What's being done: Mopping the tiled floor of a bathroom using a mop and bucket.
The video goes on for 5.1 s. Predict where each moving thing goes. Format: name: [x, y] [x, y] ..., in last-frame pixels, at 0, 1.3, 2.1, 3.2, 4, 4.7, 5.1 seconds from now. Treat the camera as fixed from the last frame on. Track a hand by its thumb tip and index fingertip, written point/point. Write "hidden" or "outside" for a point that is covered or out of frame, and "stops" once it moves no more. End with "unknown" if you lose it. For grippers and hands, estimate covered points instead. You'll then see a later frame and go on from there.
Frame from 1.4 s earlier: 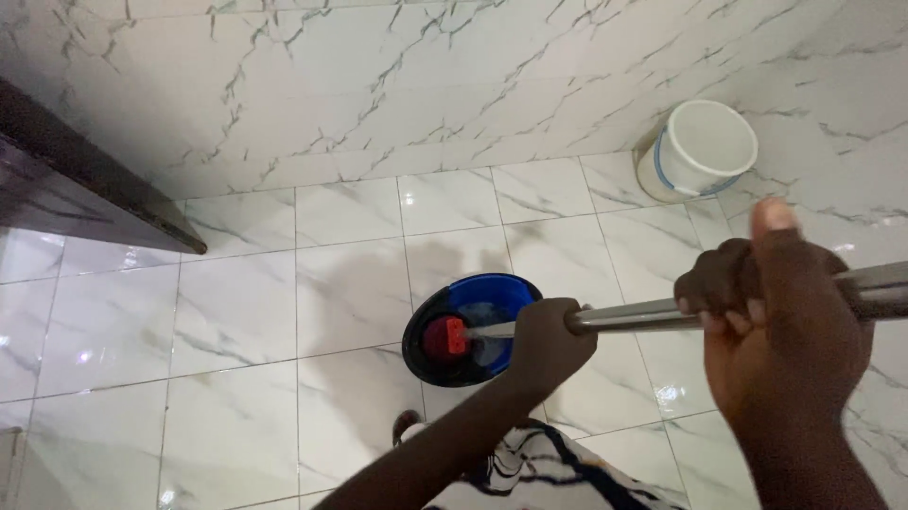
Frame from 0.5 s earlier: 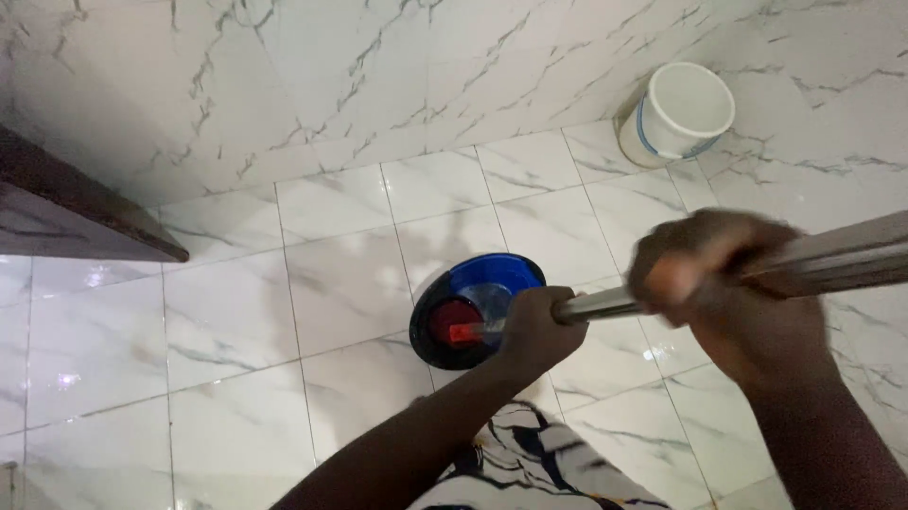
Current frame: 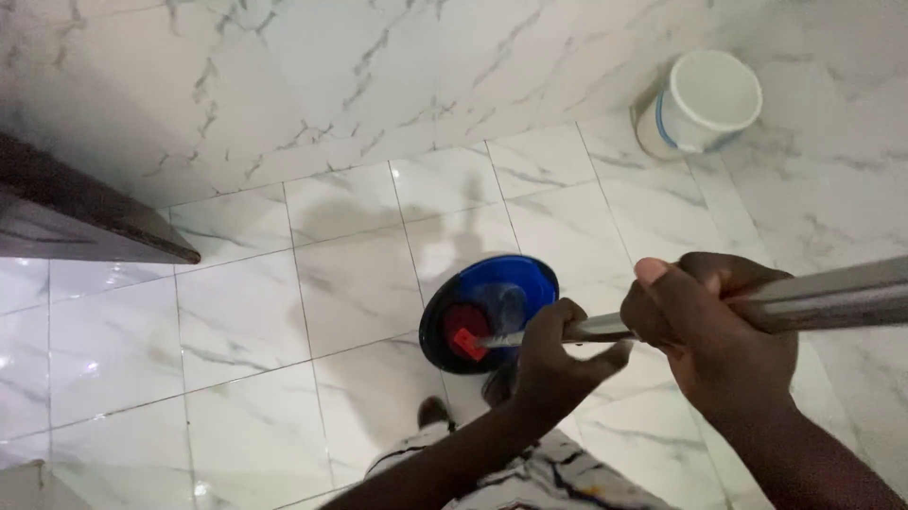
red string mop with metal handle: [579, 330] [628, 326] [566, 312] [588, 325] [596, 344] [620, 413] [665, 409]
left hand: [618, 346]/[588, 333] [624, 362]/[610, 355] [602, 336]/[579, 320] [581, 351]/[563, 341] [586, 366]/[572, 354] [600, 407]/[580, 392] [606, 395]/[591, 388]
right hand: [644, 280]/[706, 333] [783, 260]/[786, 312] [720, 223]/[727, 302] [701, 262]/[691, 325] [721, 298]/[715, 371] [803, 445]/outside [883, 448]/[881, 508]

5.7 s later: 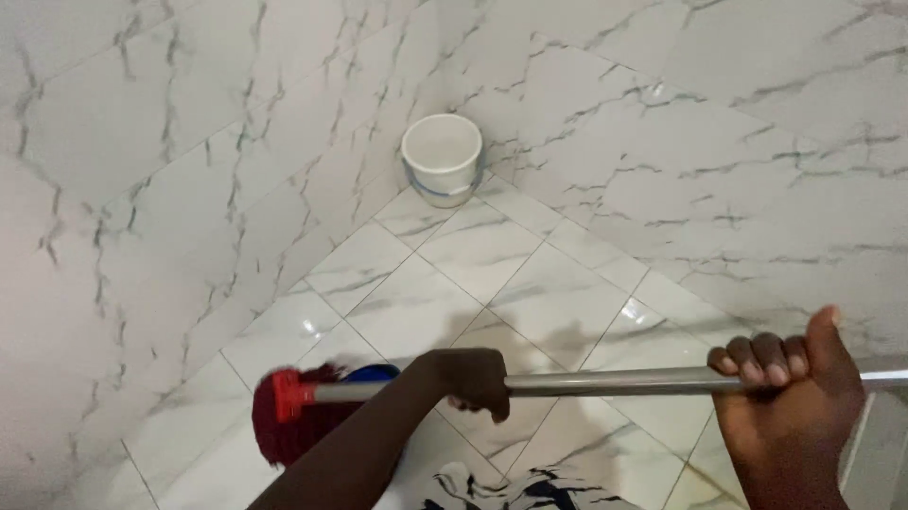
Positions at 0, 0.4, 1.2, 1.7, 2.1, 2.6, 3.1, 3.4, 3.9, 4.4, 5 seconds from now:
red string mop with metal handle: [518, 385] [552, 354] [548, 342] [477, 293] [397, 244] [451, 237] [494, 203] [517, 202] [493, 209] [350, 222] [196, 375]
left hand: [499, 412]/[477, 402] [545, 365]/[536, 352] [559, 358]/[558, 353] [485, 310]/[485, 305] [427, 285]/[419, 261] [483, 278]/[479, 273] [517, 245]/[514, 233] [542, 248]/[536, 236] [539, 236]/[529, 240] [398, 242]/[387, 249] [273, 391]/[257, 387]
right hand: [841, 309]/[800, 366] [605, 358]/[589, 348] [730, 438]/[740, 412] [575, 337]/[579, 332] [443, 282]/[449, 274] [506, 261]/[522, 254] [484, 241]/[502, 232] [513, 242]/[528, 244] [591, 225]/[604, 195] [430, 188]/[419, 176] [293, 336]/[269, 330]

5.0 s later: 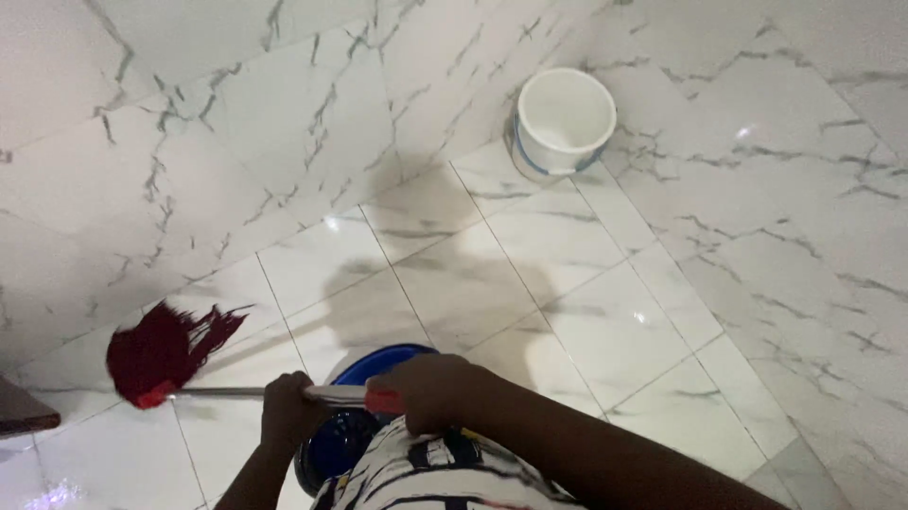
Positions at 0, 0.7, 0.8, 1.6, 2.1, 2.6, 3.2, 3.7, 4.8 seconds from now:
red string mop with metal handle: [263, 392] [455, 279] [490, 272] [827, 423] [825, 378] [801, 343] [636, 352] [395, 457] outside
left hand: [329, 400]/[313, 390] [489, 274]/[478, 272] [516, 272]/[508, 270] [846, 445]/[822, 436] [851, 397]/[828, 385] [845, 355]/[819, 348] [654, 335]/[637, 336] [443, 435]/[429, 430] [536, 500]/[512, 493]
right hand: [410, 430]/[374, 394] [628, 314]/[611, 271] [678, 328]/[671, 303] outside outside outside outside/[893, 389] outside outside

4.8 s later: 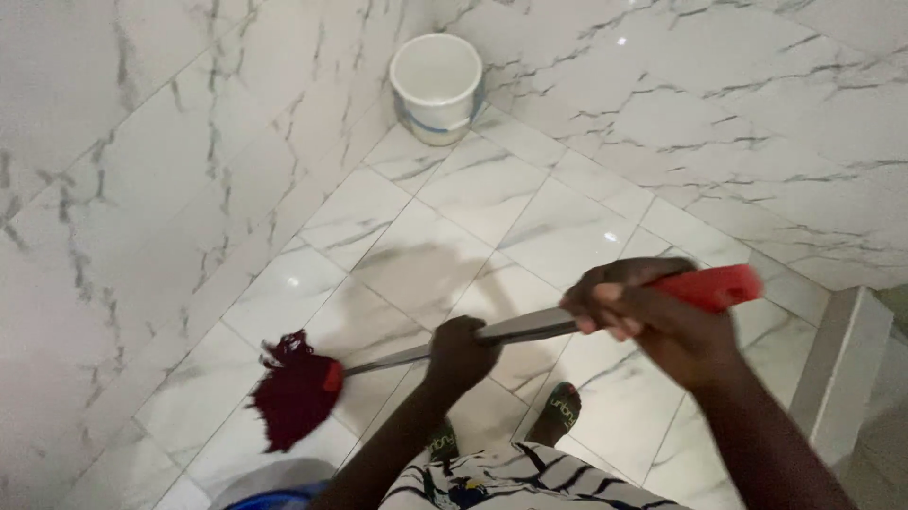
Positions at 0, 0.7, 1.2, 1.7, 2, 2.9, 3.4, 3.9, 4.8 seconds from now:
red string mop with metal handle: [451, 344] [777, 207] [844, 250] [763, 396] [671, 506] outside outside outside outside
left hand: [503, 340]/[484, 346] [751, 244]/[745, 235] [821, 277]/[800, 272] [775, 383]/[746, 381] [699, 477]/[666, 463] outside outside [876, 394]/[894, 366] outside
right hand: [612, 295]/[646, 326] outside outside outside outside outside outside outside outside

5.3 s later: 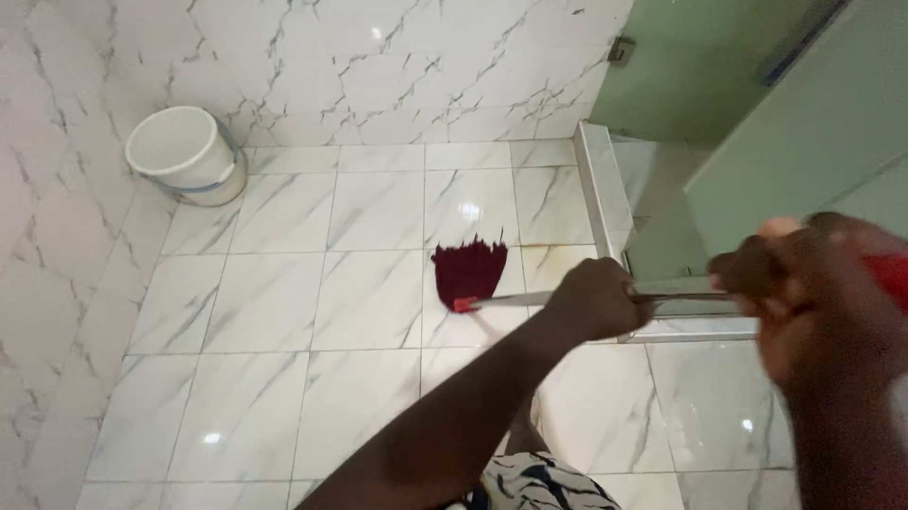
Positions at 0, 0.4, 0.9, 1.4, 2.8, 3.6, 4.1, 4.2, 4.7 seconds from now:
red string mop with metal handle: [575, 297] [588, 386] [562, 370] [713, 209] [792, 153] [745, 148] [713, 159] [715, 171] [703, 346]
left hand: [649, 303]/[615, 306] [652, 379]/[624, 384] [579, 376]/[565, 382] [707, 225]/[693, 239] [796, 218]/[799, 180] [727, 215]/[742, 180] [683, 260]/[668, 209] [666, 272]/[651, 220] [598, 386]/[578, 338]
right hand: [778, 224]/[803, 289] [820, 260]/[864, 323] [728, 241]/[773, 278] outside [892, 161]/[882, 185] [823, 193]/[820, 189] [746, 224]/[745, 211] [762, 247]/[761, 229] [818, 479]/[786, 464]

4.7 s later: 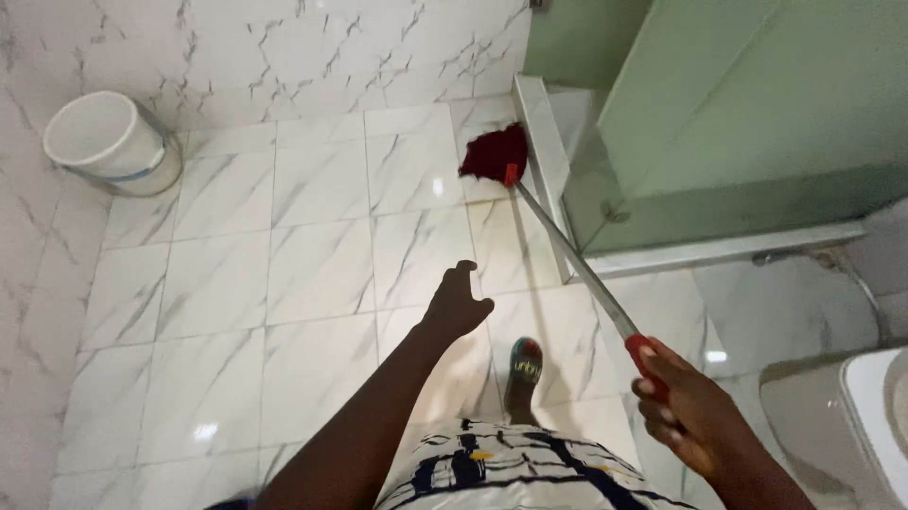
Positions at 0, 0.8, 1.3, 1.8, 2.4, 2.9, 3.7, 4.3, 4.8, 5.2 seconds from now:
red string mop with metal handle: [565, 248] [516, 168] [528, 81] [536, 99] [491, 205] [528, 322] outside outside [631, 458] [603, 413]
left hand: [488, 302]/[471, 262] [461, 295]/[445, 272] [477, 220]/[461, 202] [573, 187]/[577, 145] [497, 278]/[517, 248] [548, 372]/[560, 374] outside outside [606, 508]/[608, 495] [575, 466]/[580, 466]
right hand: [649, 343]/[638, 341] [565, 226]/[568, 234] [572, 122]/[571, 124] [571, 178]/[576, 162] [489, 292]/[512, 271] [542, 493]/[578, 457] outside outside outside outside

